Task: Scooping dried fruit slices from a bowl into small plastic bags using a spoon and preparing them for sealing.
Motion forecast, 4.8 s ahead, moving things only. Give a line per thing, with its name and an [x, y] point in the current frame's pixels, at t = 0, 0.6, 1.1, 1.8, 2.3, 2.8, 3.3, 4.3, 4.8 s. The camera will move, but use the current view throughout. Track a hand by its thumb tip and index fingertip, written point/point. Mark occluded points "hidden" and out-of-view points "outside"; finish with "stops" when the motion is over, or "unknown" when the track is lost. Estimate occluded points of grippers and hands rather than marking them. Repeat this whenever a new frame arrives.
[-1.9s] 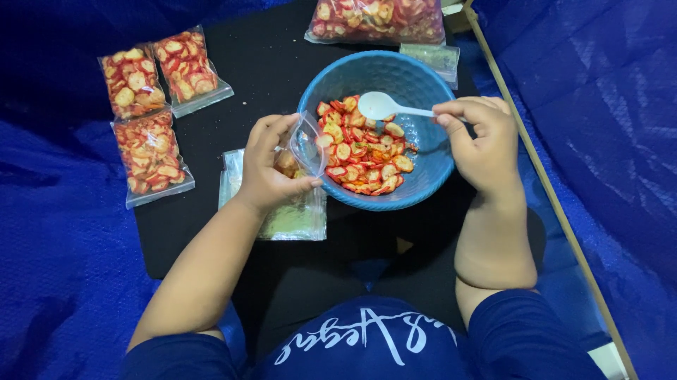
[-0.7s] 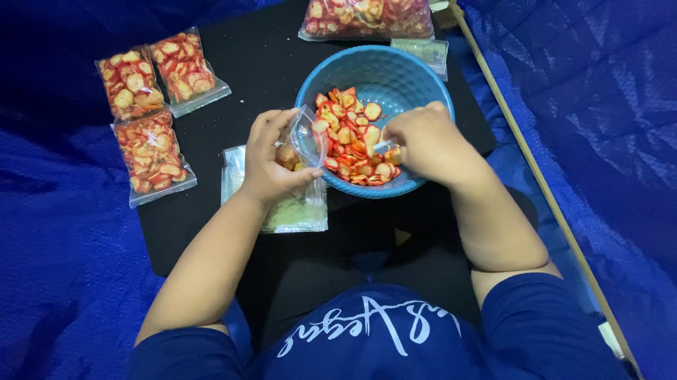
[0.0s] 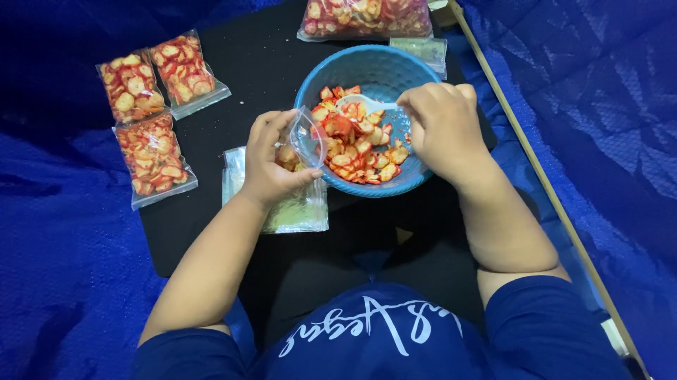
white plastic spoon: [370, 106] [374, 103] [325, 128] [395, 86] [378, 127] [369, 115] [377, 130] [363, 96] [388, 105]
right hand: [409, 108]/[400, 104] [411, 106]/[406, 103] [369, 136]/[349, 130] [427, 86]/[416, 82] [397, 120]/[387, 122] [406, 114]/[398, 111] [411, 125]/[405, 125] [412, 97]/[397, 95] [424, 99]/[412, 101]

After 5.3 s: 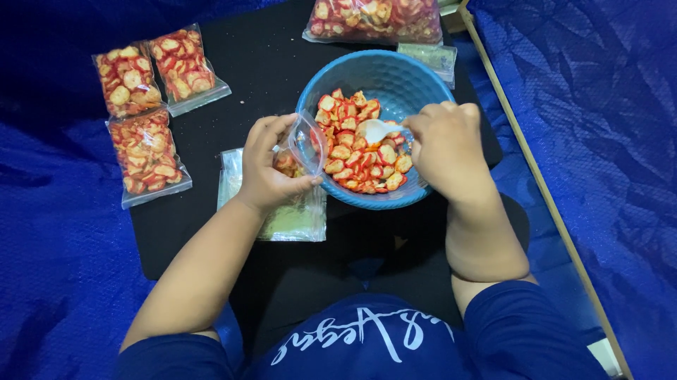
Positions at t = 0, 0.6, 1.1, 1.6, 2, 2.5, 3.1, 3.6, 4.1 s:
white plastic spoon: [384, 130] [380, 134] [346, 125] [389, 117] [386, 129] [382, 133] [373, 129] [365, 115] [384, 117]
right hand: [417, 133]/[405, 132] [413, 130]/[403, 130] [400, 143]/[378, 131] [434, 114]/[416, 114] [424, 133]/[411, 126] [416, 136]/[407, 131] [406, 127]/[401, 128] [407, 122]/[399, 117] [423, 114]/[413, 115]

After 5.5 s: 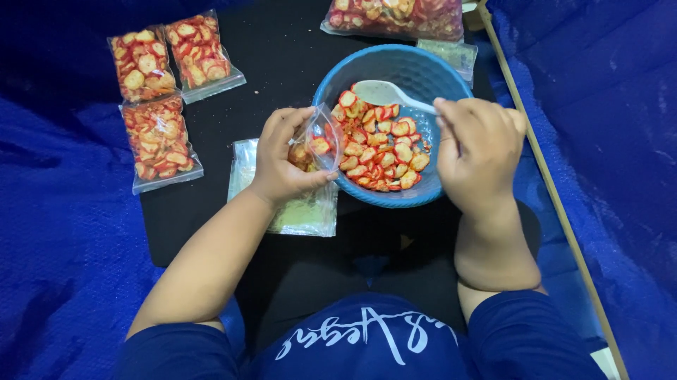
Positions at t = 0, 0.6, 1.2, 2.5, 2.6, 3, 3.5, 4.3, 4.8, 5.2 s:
white plastic spoon: [394, 96] [392, 130] [394, 146] [388, 106] [402, 115] [387, 107] [372, 122] [392, 114] [355, 120] [370, 109]
right hand: [445, 113]/[431, 101] [445, 150]/[421, 134] [427, 152]/[404, 144] [438, 101]/[419, 89] [454, 112]/[434, 99] [417, 103]/[419, 97] [408, 121]/[395, 109] [448, 141]/[432, 115] [411, 128]/[387, 113] [437, 125]/[409, 106]

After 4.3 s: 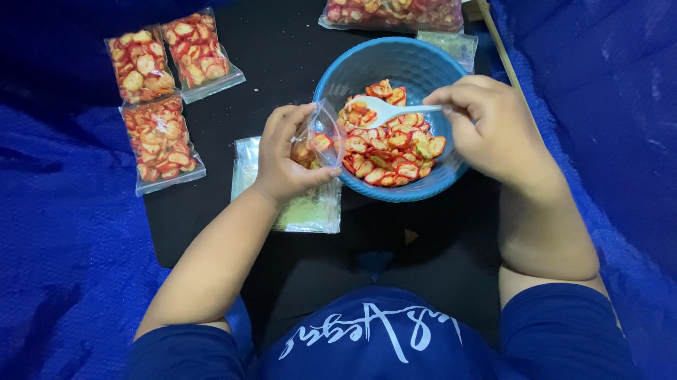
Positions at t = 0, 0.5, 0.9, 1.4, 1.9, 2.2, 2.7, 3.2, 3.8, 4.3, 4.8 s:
white plastic spoon: [389, 111] [352, 117] [366, 106] [395, 98] [385, 104] [379, 123] [381, 120] [380, 109] [381, 93] [402, 83] [379, 101]
right hand: [446, 136]/[429, 111] [408, 124]/[383, 109] [433, 120]/[404, 102] [430, 107]/[421, 98] [422, 96]/[413, 92] [426, 123]/[407, 112] [438, 114]/[418, 111] [437, 112]/[421, 109] [440, 118]/[415, 98] [445, 98]/[431, 87] [425, 108]/[407, 92]

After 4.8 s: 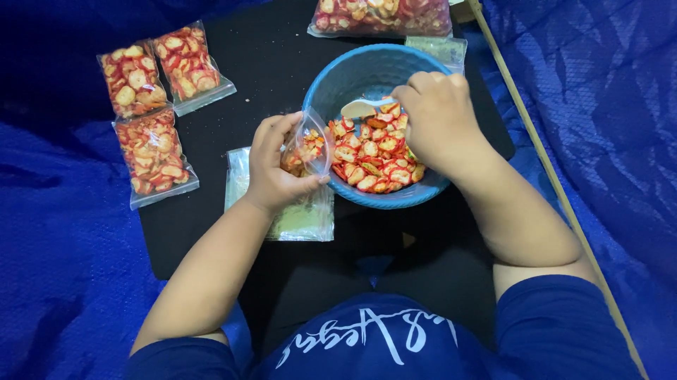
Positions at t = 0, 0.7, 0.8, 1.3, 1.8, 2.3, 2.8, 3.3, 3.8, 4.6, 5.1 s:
white plastic spoon: [368, 106] [369, 120] [372, 113] [363, 120] [374, 114] [341, 123] [374, 125] [412, 95] [414, 94] [367, 113] [376, 118]
right hand: [414, 111]/[396, 96] [425, 117]/[406, 111] [430, 114]/[407, 107] [409, 117]/[391, 111] [430, 112]/[411, 110] [402, 132]/[375, 118] [420, 126]/[410, 121] [450, 109]/[444, 101] [458, 111]/[447, 102] [411, 112]/[400, 111] [424, 114]/[413, 116]

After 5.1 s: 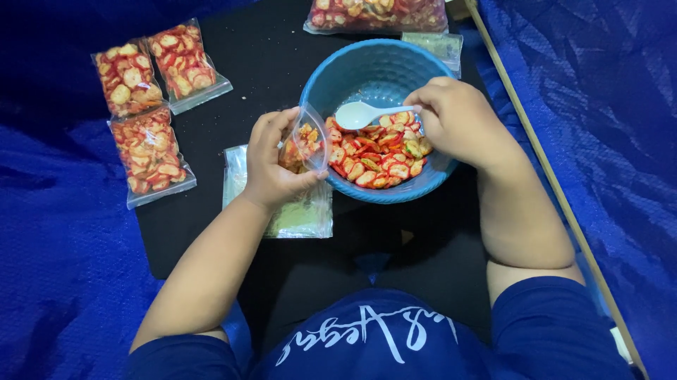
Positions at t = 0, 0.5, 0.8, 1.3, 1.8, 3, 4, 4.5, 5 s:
white plastic spoon: [372, 113] [360, 109] [367, 114] [364, 111] [381, 101] [399, 150] [370, 148] [427, 139] [402, 139]
right hand: [421, 109]/[410, 110] [410, 108]/[391, 105] [420, 110]/[403, 111] [422, 118]/[405, 112] [441, 109]/[417, 98] [429, 158]/[428, 151] [398, 171]/[389, 167] [444, 138]/[440, 140] [424, 145]/[418, 143]

